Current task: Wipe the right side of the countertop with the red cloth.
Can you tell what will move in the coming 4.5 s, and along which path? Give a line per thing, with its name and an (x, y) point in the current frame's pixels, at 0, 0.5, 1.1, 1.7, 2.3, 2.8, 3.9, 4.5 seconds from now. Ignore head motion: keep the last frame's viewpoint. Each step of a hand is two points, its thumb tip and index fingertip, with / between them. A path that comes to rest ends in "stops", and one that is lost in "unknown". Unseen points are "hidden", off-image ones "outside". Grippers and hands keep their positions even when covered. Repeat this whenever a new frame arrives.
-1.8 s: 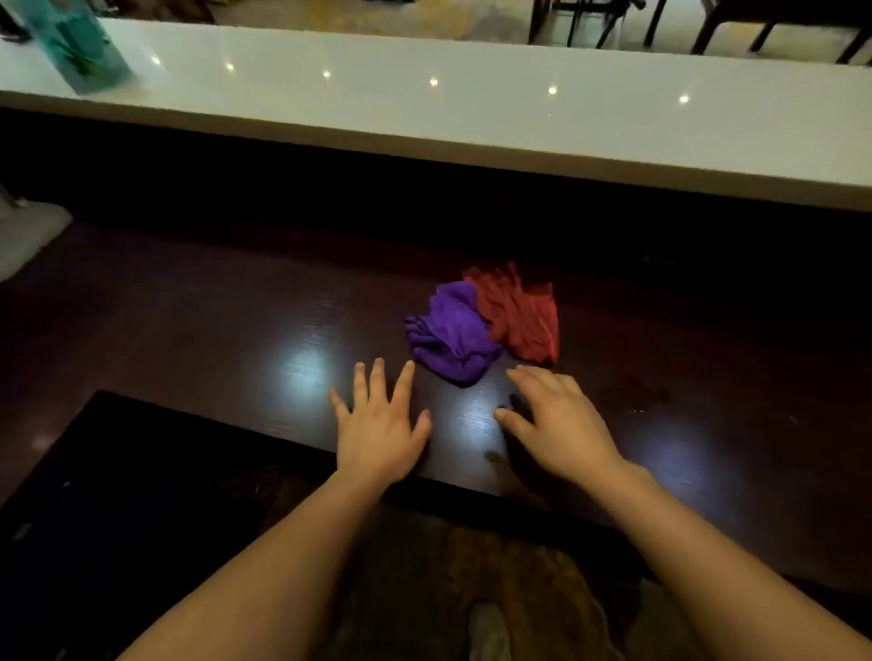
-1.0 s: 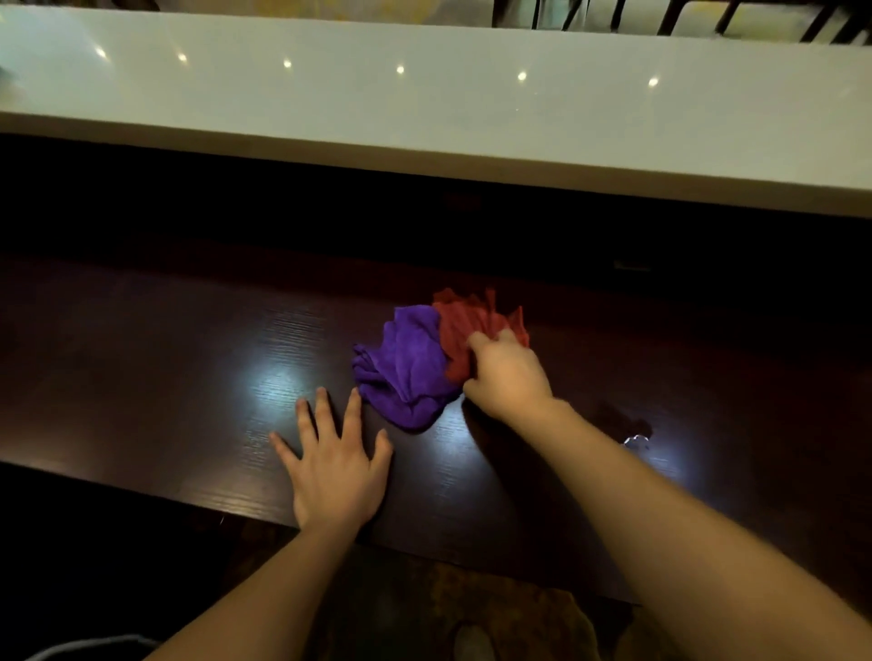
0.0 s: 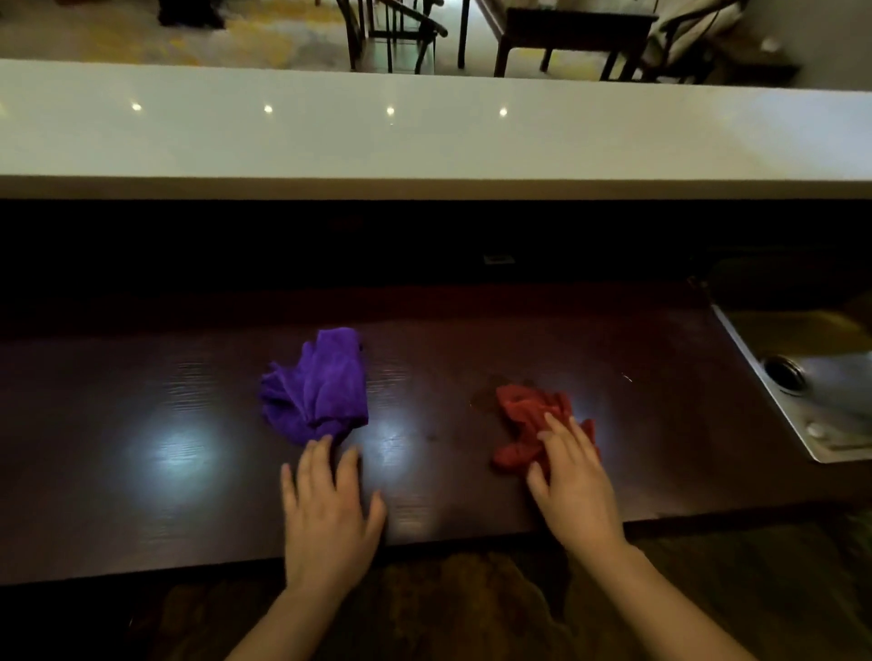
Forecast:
red cloth: (541, 427) (563, 394) (530, 378) (519, 347) (500, 376) (480, 382) (488, 406) (433, 338)
left hand: (375, 495)/(351, 454) (428, 467)/(406, 427) (424, 464)/(404, 425) (422, 464)/(404, 426) (421, 464)/(403, 426) (420, 464)/(403, 427) (415, 466)/(406, 427) (414, 468)/(404, 426)
right hand: (535, 469)/(539, 434) (545, 428)/(560, 394) (515, 407)/(519, 374) (492, 373)/(494, 349) (476, 414)/(474, 382) (458, 425)/(452, 389) (486, 429)/(492, 401) (429, 373)/(420, 339)

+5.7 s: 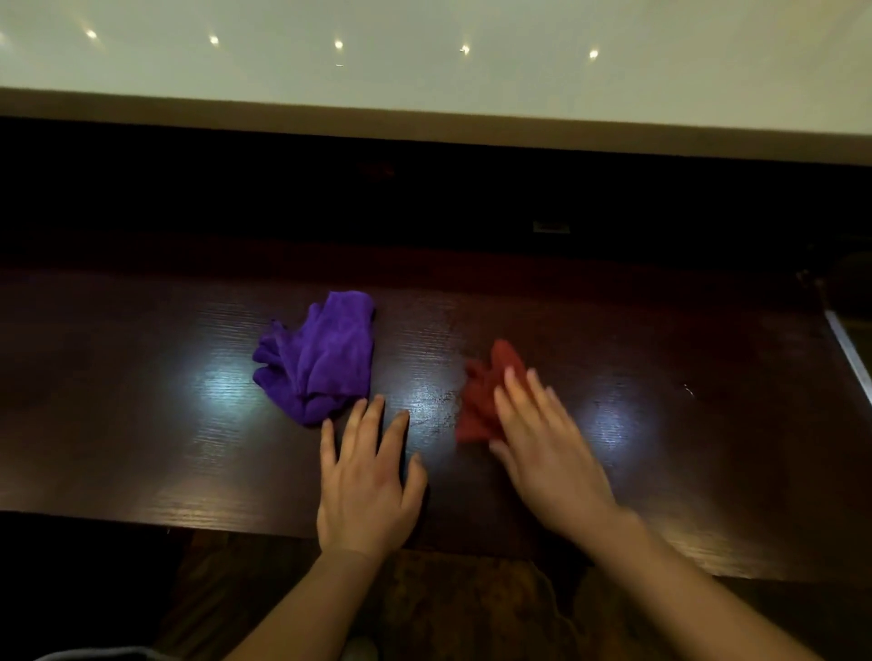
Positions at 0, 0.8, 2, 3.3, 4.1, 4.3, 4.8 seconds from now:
red cloth: (496, 395) (486, 436) (764, 413) (591, 421) (670, 455) (774, 390) (717, 360)
left hand: (413, 455)/(401, 415) (412, 453)/(397, 415) (538, 439)/(506, 394) (528, 437)/(505, 401) stops
right hand: (493, 442)/(502, 391) (486, 494)/(487, 437) (748, 436)/(767, 404) (613, 462)/(593, 423) (689, 517)/(674, 463) (762, 417)/(773, 385) (714, 385)/(719, 351)

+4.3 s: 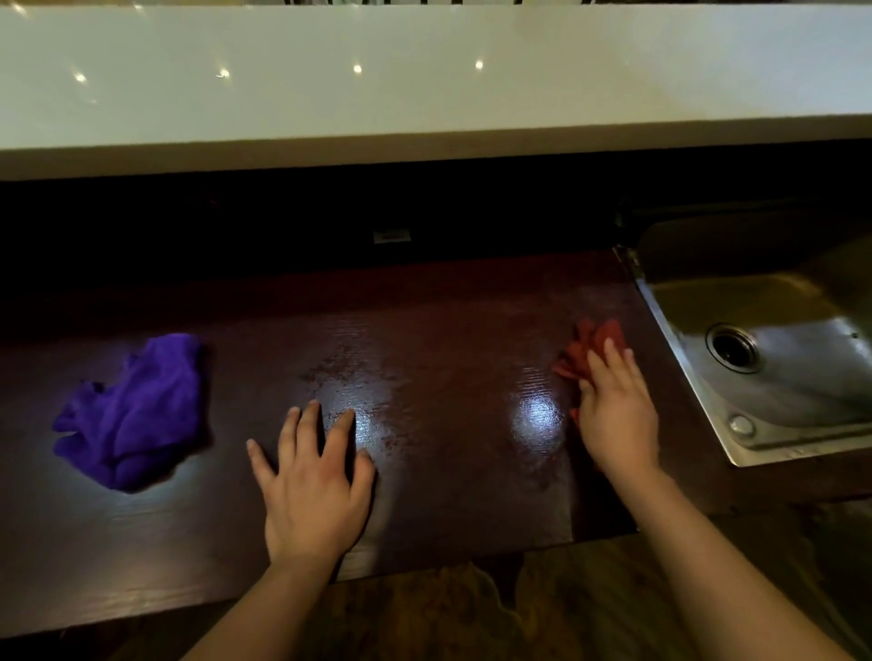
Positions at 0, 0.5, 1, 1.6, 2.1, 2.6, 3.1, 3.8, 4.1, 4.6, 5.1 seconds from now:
red cloth: (591, 358) (542, 339) (430, 330) (508, 422) (424, 400) (314, 409) (291, 354) (315, 450) (312, 360) (387, 395) (290, 364)
left hand: (362, 453)/(347, 417) (360, 450)/(347, 417) (358, 453)/(348, 418) (346, 456)/(339, 419) (252, 494)/(252, 447) (243, 495)/(239, 452) (240, 497)/(234, 463) (248, 494)/(241, 446) (245, 494)/(242, 448) stops
right hand: (585, 385)/(592, 354) (543, 364)/(544, 331) (434, 358)/(434, 326) (527, 400)/(527, 374) (439, 426)/(434, 382) (352, 438)/(339, 402) (316, 378)/(311, 341) (345, 483)/(335, 438) (320, 393)/(323, 351) (400, 433)/(404, 391) (313, 394)/(309, 351)

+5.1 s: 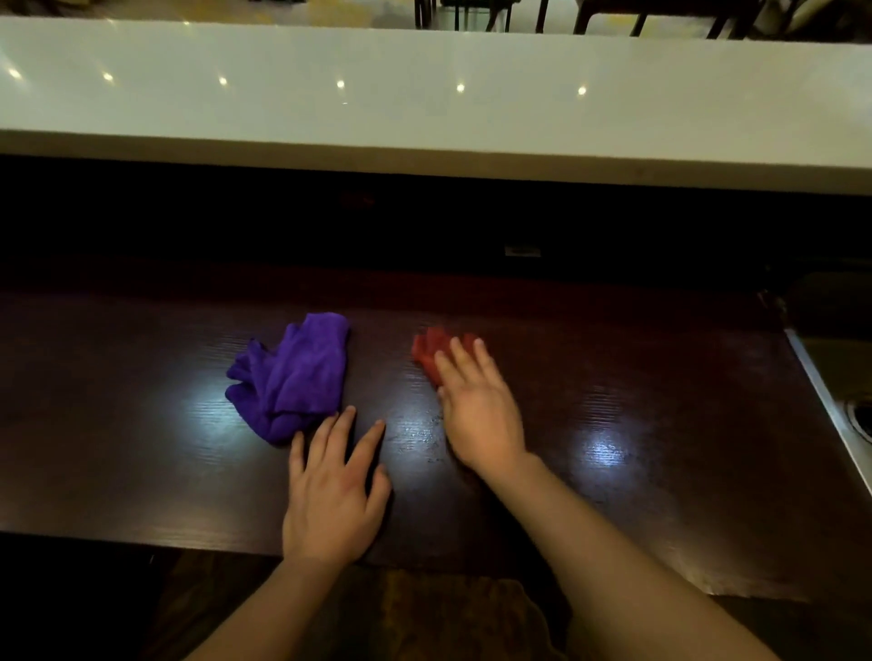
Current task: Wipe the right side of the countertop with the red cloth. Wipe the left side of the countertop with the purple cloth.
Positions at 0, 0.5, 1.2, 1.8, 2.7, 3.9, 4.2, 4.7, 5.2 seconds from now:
red cloth: (444, 357) (416, 353) (348, 290) (373, 314) stops
purple cloth: (290, 377) (290, 377) (290, 377) (388, 415) (474, 283) (513, 393) (494, 386) (515, 405) (663, 431)
left hand: (380, 468)/(376, 426) (377, 470)/(373, 433) (378, 476)/(373, 438) (375, 480)/(363, 472) (383, 468)/(373, 421) (383, 463)/(370, 418) (382, 465)/(363, 412) (369, 462)/(370, 429) (406, 485)/(391, 433)
right hand: (445, 389)/(446, 348) (419, 388)/(417, 347) (348, 322)/(345, 282) (418, 438)/(417, 423) (448, 305)/(454, 282) (476, 433)/(482, 396) (460, 416)/(466, 381) (492, 450)/(492, 411) (624, 453)/(636, 419)

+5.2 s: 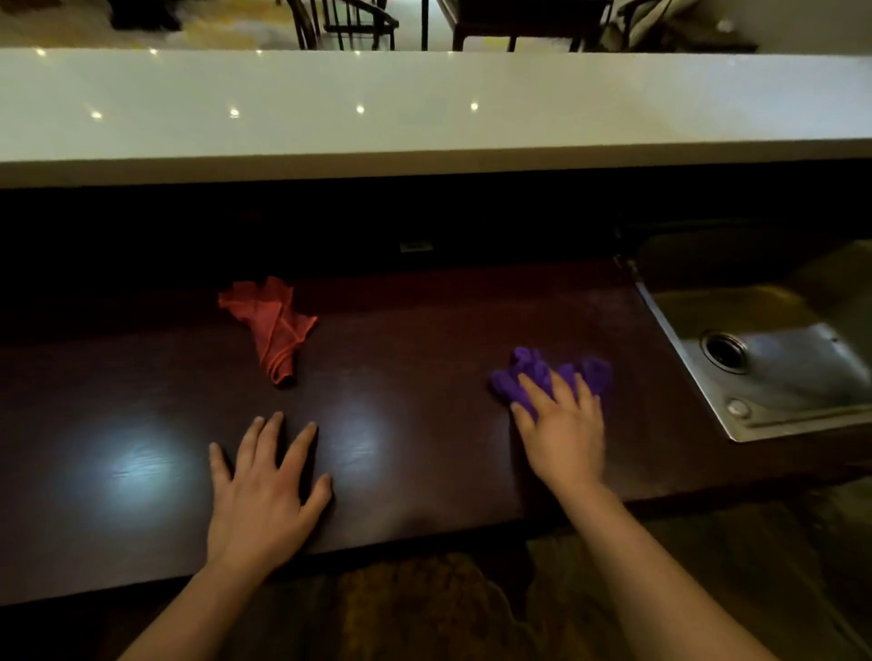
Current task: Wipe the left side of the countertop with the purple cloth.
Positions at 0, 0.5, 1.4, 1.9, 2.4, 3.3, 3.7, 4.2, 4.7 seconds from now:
purple cloth: (548, 382) (616, 396) (556, 352) (539, 325) (567, 308) (436, 300) (397, 291) (511, 292) (574, 296)
left hand: (323, 475)/(306, 432) (418, 418)/(392, 382) (420, 422)/(393, 391) (414, 421)/(393, 388) (410, 428)/(392, 394) stops
right hand: (519, 407)/(526, 376) (583, 413)/(595, 390) (546, 377)/(542, 350) (525, 350)/(524, 325) (544, 327)/(548, 304) (411, 326)/(410, 304) (354, 308)/(358, 289) (481, 316)/(486, 298) (540, 317)/(546, 295)

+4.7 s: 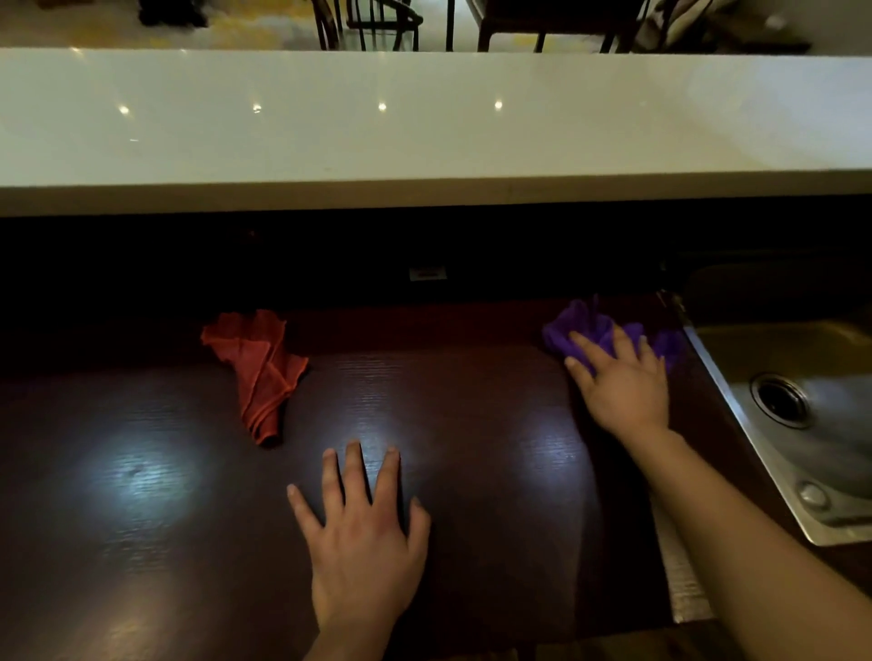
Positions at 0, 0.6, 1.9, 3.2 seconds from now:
purple cloth: (609, 341) (399, 399) (321, 493) (174, 387)
left hand: (415, 508)/(392, 460) (396, 501)/(369, 445) (235, 537)/(224, 489) (32, 571)/(41, 516)
right hand: (569, 366)/(576, 338) (372, 442)/(365, 406) (298, 561)/(292, 507) (120, 427)/(155, 379)

